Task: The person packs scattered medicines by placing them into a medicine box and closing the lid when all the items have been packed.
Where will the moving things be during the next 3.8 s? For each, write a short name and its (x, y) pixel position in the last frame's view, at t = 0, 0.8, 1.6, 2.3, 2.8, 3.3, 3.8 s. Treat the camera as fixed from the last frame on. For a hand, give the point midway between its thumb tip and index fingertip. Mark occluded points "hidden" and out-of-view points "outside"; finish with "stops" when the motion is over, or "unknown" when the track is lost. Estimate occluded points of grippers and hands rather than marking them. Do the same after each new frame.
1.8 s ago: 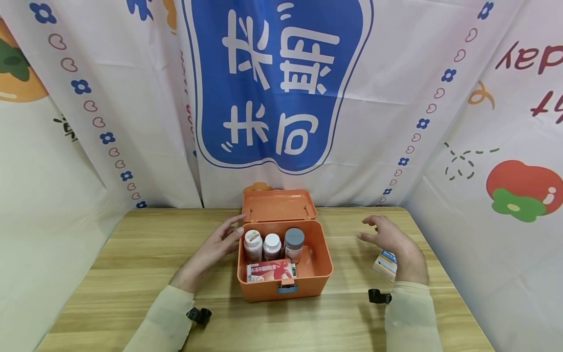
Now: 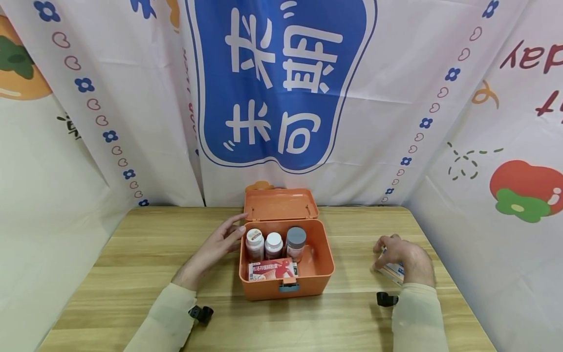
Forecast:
white and blue medicine carton: (391, 269) (386, 262) (364, 244) (357, 239) stops
right hand: (367, 258) (360, 251) (340, 232) (333, 229) (339, 229) (346, 233) (347, 235)

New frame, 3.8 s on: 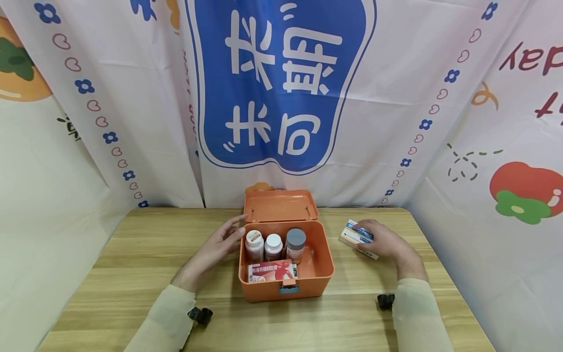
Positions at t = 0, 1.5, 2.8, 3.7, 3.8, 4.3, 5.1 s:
white and blue medicine carton: (359, 239) (350, 217) (332, 214) (313, 219) (311, 220) (300, 228) (286, 245)
right hand: (347, 236) (337, 220) (320, 219) (300, 225) (298, 226) (290, 234) (275, 253)

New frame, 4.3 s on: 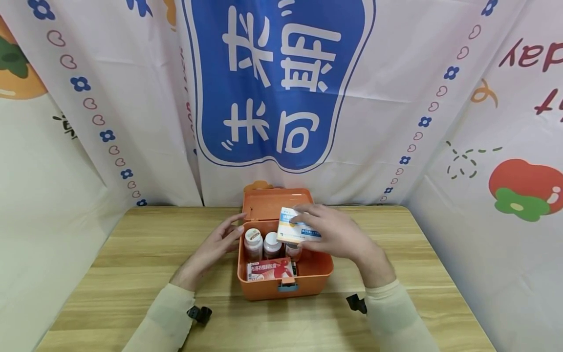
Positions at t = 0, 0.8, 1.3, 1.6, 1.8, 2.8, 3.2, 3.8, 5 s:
white and blue medicine carton: (299, 227) (285, 244) (279, 253) (275, 256) (272, 259) (266, 265) stops
right hand: (288, 233) (273, 251) (267, 259) (263, 263) (261, 265) (253, 273) (252, 273) (252, 274) (270, 243)

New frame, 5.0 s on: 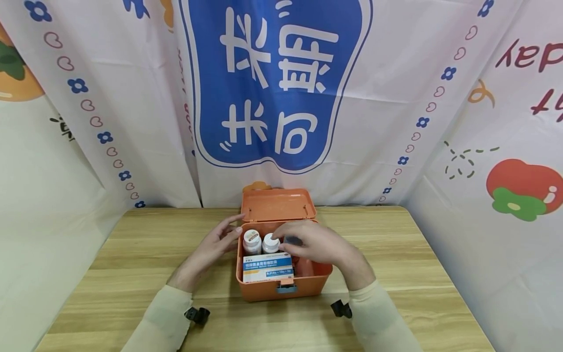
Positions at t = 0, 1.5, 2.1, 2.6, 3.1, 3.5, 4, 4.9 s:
left hand: (236, 221) (235, 213) (238, 209) (238, 206) (237, 203) (236, 199) (234, 197) (231, 196)
right hand: (269, 244) (303, 208) (302, 209) (305, 206) (306, 204) (308, 202) (312, 198) (317, 194)

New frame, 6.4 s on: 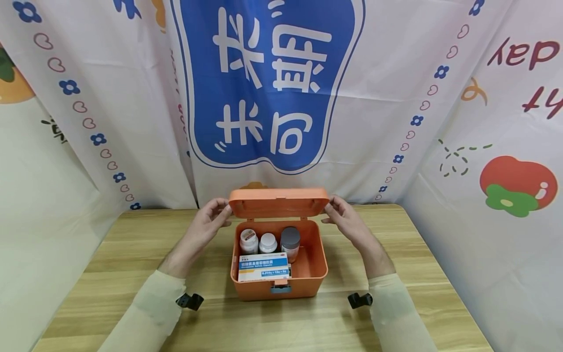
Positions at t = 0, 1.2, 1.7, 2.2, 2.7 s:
left hand: (225, 206) (233, 214) (231, 213) (231, 208) (232, 212)
right hand: (313, 203) (306, 217) (305, 213) stops

